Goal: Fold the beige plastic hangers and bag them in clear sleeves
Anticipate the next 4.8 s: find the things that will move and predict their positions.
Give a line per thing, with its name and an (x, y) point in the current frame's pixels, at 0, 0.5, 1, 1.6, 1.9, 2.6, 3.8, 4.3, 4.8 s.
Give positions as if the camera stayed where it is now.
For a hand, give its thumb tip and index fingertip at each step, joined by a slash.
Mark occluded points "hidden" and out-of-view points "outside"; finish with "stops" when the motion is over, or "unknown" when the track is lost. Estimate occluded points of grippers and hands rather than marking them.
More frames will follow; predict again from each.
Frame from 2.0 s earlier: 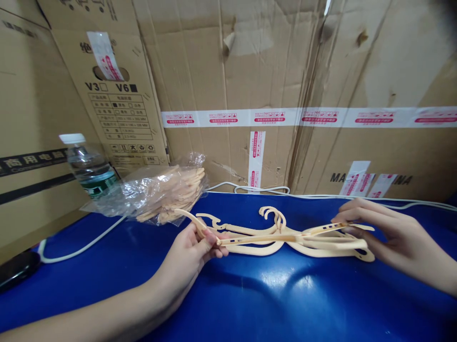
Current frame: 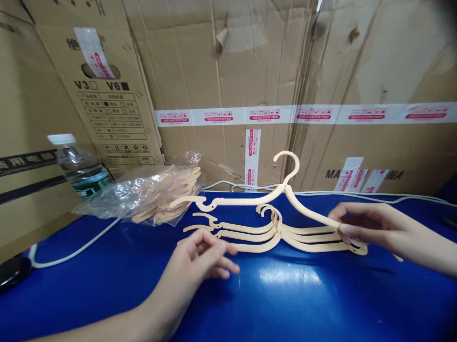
beige folding plastic hanger: (284, 190) (275, 248) (277, 226) (270, 214) (270, 213) (269, 214) (273, 219) (270, 215) (270, 215)
beige folding plastic hanger: (280, 237) (280, 237) (278, 220) (270, 210) stops
beige folding plastic hanger: (278, 230) (278, 230) (276, 215) (269, 205) stops
beige folding plastic hanger: (275, 223) (275, 223) (274, 210) (267, 202) stops
left hand: (233, 241)/(220, 254) (251, 331)/(272, 309) (246, 295)/(258, 260) (238, 276)/(250, 249) (238, 279)/(249, 248) (237, 285)/(244, 250) (236, 266)/(239, 244) unknown
right hand: (332, 226)/(331, 233) (340, 260)/(349, 270) (327, 228)/(328, 233) (326, 223)/(316, 218) (326, 221)/(319, 221) (325, 221)/(318, 222) (323, 228)/(323, 214) stops

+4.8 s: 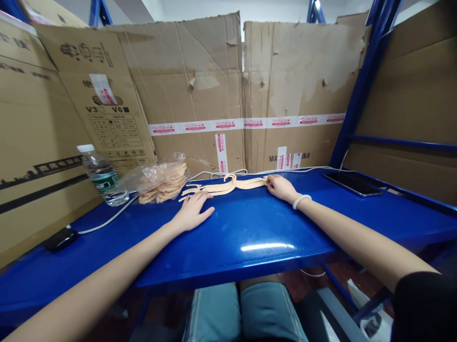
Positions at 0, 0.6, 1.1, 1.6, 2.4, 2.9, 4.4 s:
beige folding plastic hanger: (235, 186) (234, 186) (234, 186) (235, 188) (236, 182) (228, 190) (230, 208)
right hand: (264, 186)/(265, 181) (261, 188)/(260, 182) (260, 188)/(257, 182) (259, 191)/(258, 188) (262, 195)/(263, 192) (256, 195)/(258, 195) (236, 208)/(233, 207)

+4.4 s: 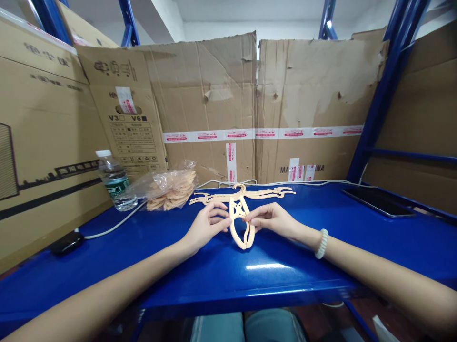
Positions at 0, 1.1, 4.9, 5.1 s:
left hand: (235, 221)/(227, 212) (229, 233)/(240, 219) (220, 219)/(226, 217) (219, 219)/(226, 216)

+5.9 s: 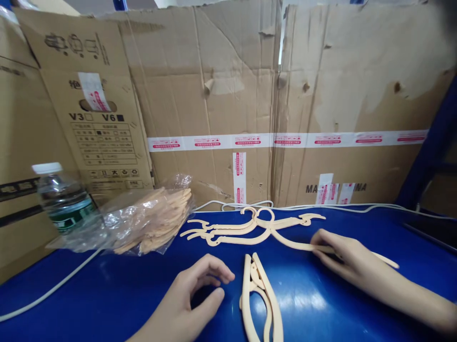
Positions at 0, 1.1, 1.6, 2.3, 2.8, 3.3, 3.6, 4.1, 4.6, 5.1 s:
beige folding plastic hanger: (271, 231) (261, 245) (259, 240) (266, 269) (273, 301) (266, 289) (269, 285) (275, 297) (294, 303) (288, 295)
left hand: (224, 287)/(231, 283) (222, 263)/(224, 261) (224, 264)/(223, 262) (221, 261)/(212, 249) (225, 270)/(205, 256) (240, 306)/(246, 282) (249, 328)/(252, 270) outside/(266, 301) outside/(259, 320) outside
right hand: (312, 246)/(314, 253) (326, 264)/(300, 255) (333, 260)/(307, 244) (311, 252)/(299, 247) (302, 295)/(303, 296) outside/(282, 289) outside/(285, 283) outside/(291, 320) (319, 336)/(290, 280) (311, 339)/(285, 313)

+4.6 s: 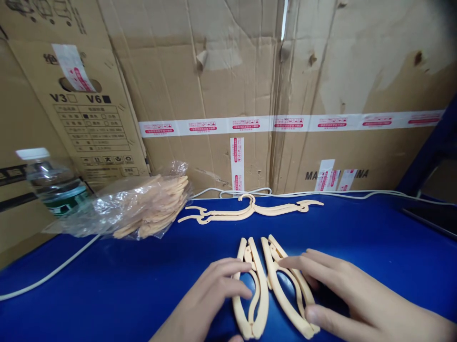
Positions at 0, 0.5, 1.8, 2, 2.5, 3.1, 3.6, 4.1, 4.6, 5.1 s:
beige folding plastic hanger: (251, 287) (247, 280) (243, 260) (245, 260) (244, 265) stops
beige folding plastic hanger: (287, 284) (281, 277) (272, 256) (274, 256) stops
beige folding plastic hanger: (253, 210) (253, 210) (253, 210) (253, 210) (253, 210) (254, 211) (260, 212) (269, 207) (289, 188) (260, 230)
left hand: (241, 335)/(251, 300) (244, 341)/(265, 325) (235, 317)/(260, 300) (233, 310)/(260, 298) (233, 322)/(253, 281) (224, 285)/(238, 267) (224, 287)/(239, 273) (220, 283)/(235, 272) (214, 254)/(216, 234) (219, 257)/(221, 236)
right hand: (310, 314)/(284, 263) (301, 317)/(277, 294) (300, 304)/(282, 291) (300, 303)/(286, 294) (302, 281)/(288, 270) (301, 234)/(291, 209) (303, 227)/(291, 218) (307, 228)/(312, 235) (326, 216)/(319, 210) (315, 250)/(295, 242)

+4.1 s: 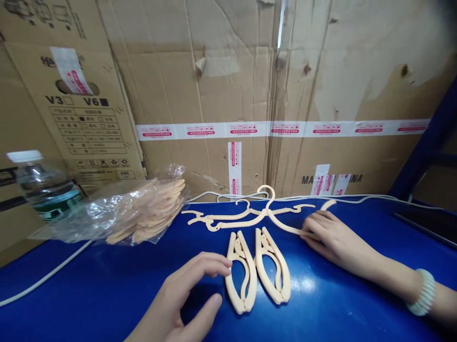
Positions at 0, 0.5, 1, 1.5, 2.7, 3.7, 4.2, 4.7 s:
beige folding plastic hanger: (266, 212) (285, 192) (256, 235) (255, 235) (252, 303) (266, 289) (266, 290) (274, 293)
left hand: (216, 290)/(232, 279) (210, 260)/(212, 239) (215, 263)/(218, 242) (218, 257)/(219, 250) (226, 274)/(213, 284) outside/(256, 286) outside/(257, 279) (242, 318)/(267, 314)
right hand: (303, 233)/(308, 240) (322, 221)/(315, 214) (311, 255)/(292, 247) (338, 248)/(303, 241) (300, 317)/(281, 297) (312, 329)/(284, 279) outside/(286, 289) unknown

